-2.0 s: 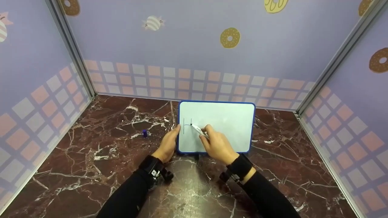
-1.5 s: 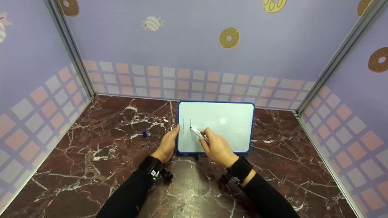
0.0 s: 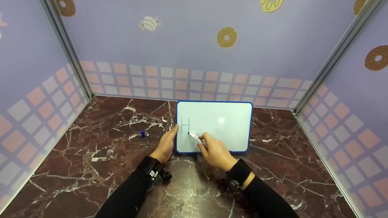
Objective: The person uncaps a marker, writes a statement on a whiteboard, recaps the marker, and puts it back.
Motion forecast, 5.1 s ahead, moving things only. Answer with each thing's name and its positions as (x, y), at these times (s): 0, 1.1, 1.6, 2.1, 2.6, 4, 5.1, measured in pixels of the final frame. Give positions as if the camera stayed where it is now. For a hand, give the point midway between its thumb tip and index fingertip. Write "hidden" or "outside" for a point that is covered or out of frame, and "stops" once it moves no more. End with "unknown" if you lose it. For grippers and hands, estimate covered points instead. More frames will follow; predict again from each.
white whiteboard marker: (197, 139) (199, 135) (200, 133) (200, 133) (203, 133) (203, 131) (200, 134)
right hand: (196, 140) (199, 136) (199, 135) (200, 135) (202, 135) (202, 132) (199, 134)

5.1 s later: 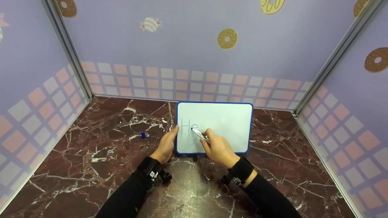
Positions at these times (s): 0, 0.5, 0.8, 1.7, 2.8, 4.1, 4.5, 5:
white whiteboard marker: (200, 134) (202, 136) (203, 136) (205, 136) (208, 132) (208, 127) (208, 129) (208, 132)
right hand: (199, 135) (202, 137) (203, 138) (206, 137) (208, 134) (207, 128) (207, 130) (207, 133)

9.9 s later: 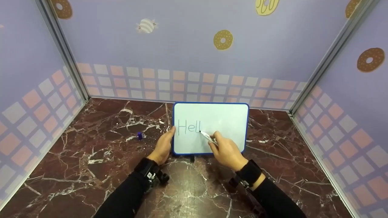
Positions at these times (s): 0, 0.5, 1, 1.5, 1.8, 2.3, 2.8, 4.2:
white whiteboard marker: (208, 137) (209, 138) (210, 138) (212, 135) (212, 135) (210, 135) (211, 132) (214, 133)

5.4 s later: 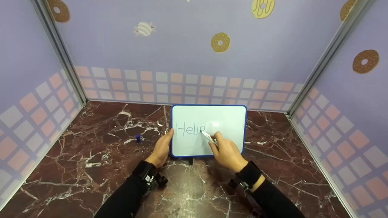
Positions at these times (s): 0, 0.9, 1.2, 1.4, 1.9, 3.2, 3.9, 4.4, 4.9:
white whiteboard marker: (209, 137) (214, 135) (216, 133) (217, 133) (216, 133) (217, 139) (217, 133) (217, 132) (218, 136)
right hand: (208, 139) (214, 135) (216, 134) (216, 133) (215, 133) (216, 139) (216, 133) (216, 133) (217, 136)

